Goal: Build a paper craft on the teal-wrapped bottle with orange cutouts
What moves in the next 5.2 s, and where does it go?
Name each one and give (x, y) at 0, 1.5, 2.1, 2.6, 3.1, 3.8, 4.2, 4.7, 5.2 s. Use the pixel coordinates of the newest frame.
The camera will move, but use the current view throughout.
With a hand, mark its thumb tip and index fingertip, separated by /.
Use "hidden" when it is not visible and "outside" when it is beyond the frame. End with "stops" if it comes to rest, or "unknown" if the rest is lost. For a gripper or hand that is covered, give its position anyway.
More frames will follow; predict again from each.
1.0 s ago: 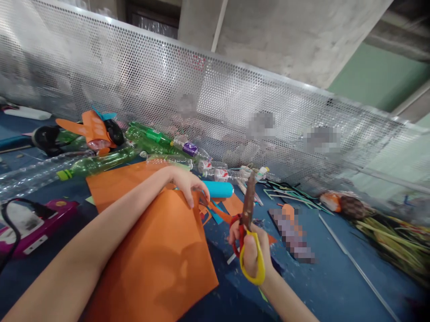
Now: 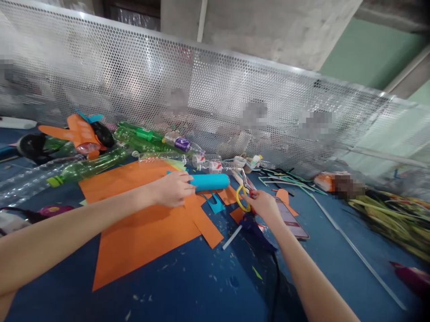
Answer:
scissors with yellow and red handles: (243, 190) (231, 194) stops
long orange paper strip: hidden (222, 258) (219, 247) (221, 238) stops
dark blue glue gun: (255, 232) (254, 223) (262, 224) stops
cream marker pen: hidden hidden hidden hidden hidden (239, 180) (223, 204) (234, 245) (227, 233)
right hand: (242, 194)/(250, 198) (264, 241)/(259, 228) (281, 236)/(267, 221) (228, 209)/(225, 208) (247, 184)/(249, 181) (243, 183)/(245, 180) (238, 192)/(235, 198) (214, 239)/(226, 241) (213, 226)/(224, 230)

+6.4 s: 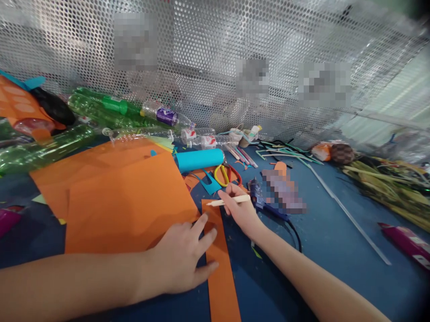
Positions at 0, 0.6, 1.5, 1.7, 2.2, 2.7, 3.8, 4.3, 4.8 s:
right hand: (219, 191)/(229, 199) (216, 194)/(226, 202) (218, 193)/(228, 202) (221, 192)/(230, 201) (227, 194)/(237, 201) (231, 195)/(241, 200) (222, 190)/(230, 201) (214, 196)/(224, 203) (213, 198)/(222, 205)

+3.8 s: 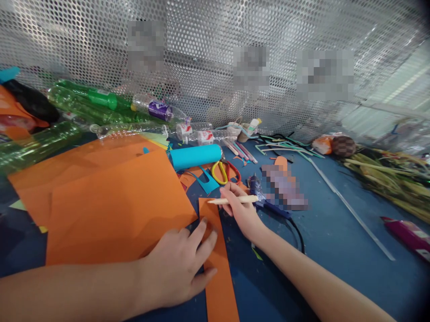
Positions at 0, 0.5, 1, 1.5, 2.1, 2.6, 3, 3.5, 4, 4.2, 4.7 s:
long orange paper strip: (217, 259) (217, 259) (217, 259) (217, 259) (217, 259) (218, 270) (219, 267) (208, 230) (205, 215) (206, 232) (227, 202)
cream marker pen: (232, 200) (224, 205) (223, 207) (238, 197) (235, 200) (243, 191) (227, 199) (242, 189) (242, 188) (233, 209) (247, 192)
left hand: (212, 267)/(214, 234) (211, 266)/(212, 236) (211, 267)/(212, 237) (210, 263)/(213, 235) (210, 264)/(213, 235) (212, 266)/(222, 245) (203, 257)/(240, 266) (196, 234)/(214, 213) (191, 221)/(198, 210) (197, 232)/(205, 221) (180, 201)/(182, 196)
right hand: (220, 189)/(228, 201) (211, 196)/(221, 203) (209, 198)/(220, 205) (228, 191)/(239, 198) (225, 194)/(236, 200) (235, 178)/(237, 190) (212, 201)/(207, 198) (224, 196)/(225, 182) (228, 190)/(226, 180) (214, 221)/(211, 204) (228, 190)/(232, 187)

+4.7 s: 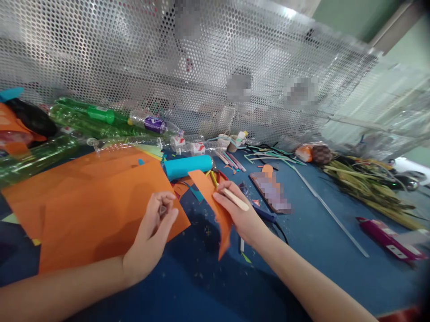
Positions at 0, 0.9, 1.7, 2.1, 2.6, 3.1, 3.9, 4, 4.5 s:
long orange paper strip: (216, 207) (208, 254) stops
cream marker pen: (232, 197) (216, 204) (213, 203) (214, 203) (215, 201) (219, 200) (224, 201) (224, 201) (220, 202)
left hand: (173, 208)/(175, 203) (202, 247)/(205, 229) stops
right hand: (216, 196)/(219, 194) (206, 199)/(210, 201) (203, 198)/(210, 203) (203, 198)/(210, 203) (205, 195)/(212, 201) (211, 193)/(219, 200) (217, 198)/(225, 202) (217, 197)/(225, 202) (210, 195)/(217, 202)

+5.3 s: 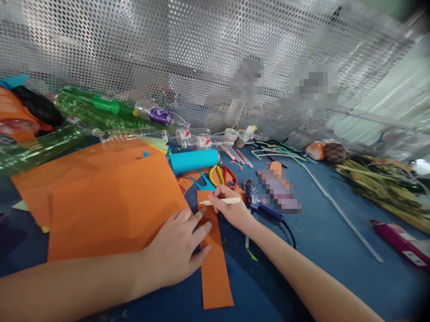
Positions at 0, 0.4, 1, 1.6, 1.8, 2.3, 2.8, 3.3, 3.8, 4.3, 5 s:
scissors with yellow and red handles: (222, 173) (222, 173) (222, 173) (222, 173) (222, 173) (222, 173) (222, 173) (222, 173) (222, 173) (221, 173) (237, 171)
long orange paper strip: (213, 250) (213, 250) (213, 250) (204, 250) (203, 250) (203, 250) (203, 250) (203, 250) (203, 250) (192, 259) (173, 263)
cream marker pen: (220, 201) (234, 193) (234, 196) (240, 188) (250, 193) (230, 214) (218, 214) (235, 195) (216, 185) (206, 193) (206, 193)
left hand: (208, 244)/(211, 225) (207, 245)/(212, 225) (207, 243)/(212, 224) (193, 233)/(208, 214) (187, 207)/(196, 198) (192, 216)/(200, 196) (197, 217)/(201, 205) (196, 212)/(196, 197) (199, 230)/(209, 213) (199, 227)/(208, 224) (193, 223)/(209, 214)
right hand: (209, 196)/(216, 201) (227, 188)/(234, 195) (224, 191)/(231, 198) (223, 188)/(221, 180) (227, 184)/(224, 186) (216, 196)/(225, 205) (211, 197)/(217, 204) (226, 184)/(225, 190) (216, 193)/(208, 186) (221, 186)/(222, 188) (231, 183)/(232, 181)

